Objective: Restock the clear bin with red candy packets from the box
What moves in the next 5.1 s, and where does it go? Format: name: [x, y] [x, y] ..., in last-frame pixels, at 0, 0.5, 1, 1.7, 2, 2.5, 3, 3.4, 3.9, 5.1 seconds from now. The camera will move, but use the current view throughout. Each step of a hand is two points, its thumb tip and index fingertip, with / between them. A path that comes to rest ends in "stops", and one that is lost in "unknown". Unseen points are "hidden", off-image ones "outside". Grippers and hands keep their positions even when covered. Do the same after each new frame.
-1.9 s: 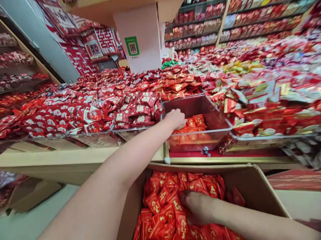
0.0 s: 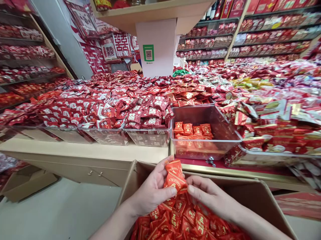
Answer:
red candy packet with gold lettering: [176, 177] [177, 189] [179, 191] [181, 188] [183, 178] [178, 184] [193, 111] [196, 126] [195, 127] [198, 126]
red candy packet with gold lettering: [170, 187] [167, 194] [183, 178] [170, 180] [171, 179] [168, 178] [160, 172] [159, 174] [160, 173] [160, 171]
left hand: [178, 191]/[174, 157] [173, 202]/[176, 161] [179, 200]/[182, 167] [180, 178]/[182, 178] [183, 186]/[177, 162] [179, 186]/[175, 162] [166, 168]/[167, 158] [168, 175]/[169, 164] [168, 173]/[170, 164] [158, 159]/[157, 148]
right hand: [190, 188]/[188, 194] [189, 199]/[196, 206] [193, 204]/[184, 196] unknown

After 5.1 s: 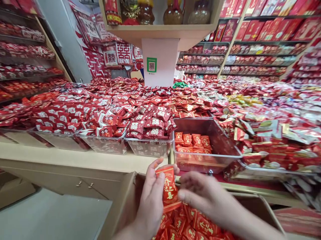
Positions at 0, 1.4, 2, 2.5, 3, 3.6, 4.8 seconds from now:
red candy packet with gold lettering: [168, 187] [204, 140] [207, 140] stops
red candy packet with gold lettering: hidden hidden hidden hidden [190, 215] [194, 206] [199, 203]
left hand: [164, 174]/[163, 161] [186, 193]/[188, 181] [189, 214]/[196, 204] outside [187, 213]/[189, 200] [194, 200]/[194, 193] [197, 191]/[204, 195]
right hand: [182, 182]/[183, 185] [201, 136]/[200, 137] [198, 132]/[195, 134] unknown

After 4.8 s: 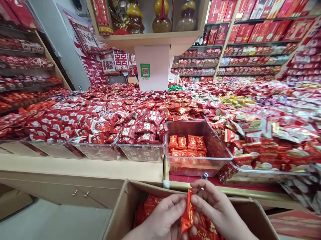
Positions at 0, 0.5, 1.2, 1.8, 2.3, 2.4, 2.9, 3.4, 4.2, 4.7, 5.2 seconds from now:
red candy packet with gold lettering: [188, 211] [188, 186] [174, 149] stops
red candy packet with gold lettering: hidden hidden hidden hidden hidden hidden [185, 223] [188, 208] [185, 216] [184, 151] [184, 151]
left hand: [185, 198]/[193, 203] [183, 205]/[181, 187] unknown
right hand: [194, 198]/[192, 194] [195, 178]/[196, 184] [177, 151]/[176, 145] [173, 157]/[170, 149] [172, 142]/[172, 137] [177, 166]/[174, 166] [187, 206]/[187, 218] [194, 194]/[193, 205] [193, 228]/[193, 215] [188, 152]/[189, 150] unknown

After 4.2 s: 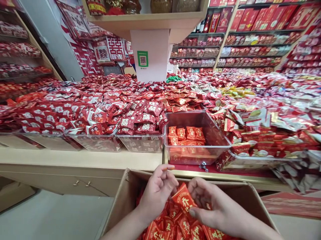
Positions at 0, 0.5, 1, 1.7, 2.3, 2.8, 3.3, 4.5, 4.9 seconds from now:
red candy packet with gold lettering: [185, 199] [183, 141] stops
red candy packet with gold lettering: hidden hidden hidden hidden [178, 197] [183, 186] [181, 188] [191, 142] [192, 141]
left hand: [174, 177]/[175, 170] [174, 180]/[176, 176] [176, 187]/[180, 186] [170, 233]/[176, 231] [180, 206]/[181, 197] [179, 179]/[176, 169] [167, 170]/[169, 163] [176, 185]/[181, 180] [160, 232]/[167, 208]
right hand: [193, 209]/[193, 198] [187, 142]/[188, 140] unknown

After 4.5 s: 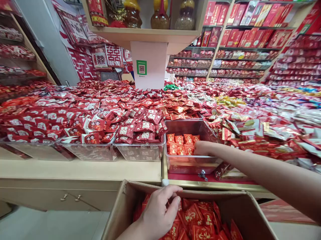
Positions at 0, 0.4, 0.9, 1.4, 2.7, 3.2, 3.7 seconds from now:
red candy packet with gold lettering: hidden hidden [175, 229] [189, 207] [188, 206] [180, 205] hidden
left hand: [179, 198]/[183, 192] outside/[167, 224] [173, 230]/[173, 227] [183, 191]/[183, 202] [188, 206]/[190, 188] [176, 203]/[189, 204] unknown
right hand: [197, 154]/[197, 156] [188, 183]/[186, 187] [193, 233]/[191, 227] [195, 218]/[196, 211] [195, 220]/[189, 203] [198, 229]/[200, 237] [196, 207]/[196, 207]

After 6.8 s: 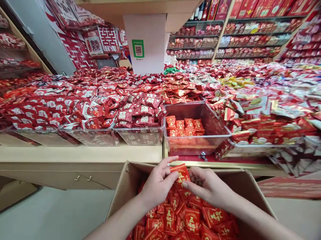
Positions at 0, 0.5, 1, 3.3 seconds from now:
red candy packet with gold lettering: [180, 177] [177, 186] [180, 188] [174, 177]
left hand: [179, 173]/[178, 157] [176, 191]/[179, 188] [182, 199]/[181, 186] [178, 181]/[175, 170]
right hand: [185, 182]/[193, 186] [201, 203]/[201, 197] [198, 203]/[187, 193] [182, 126]/[182, 127]

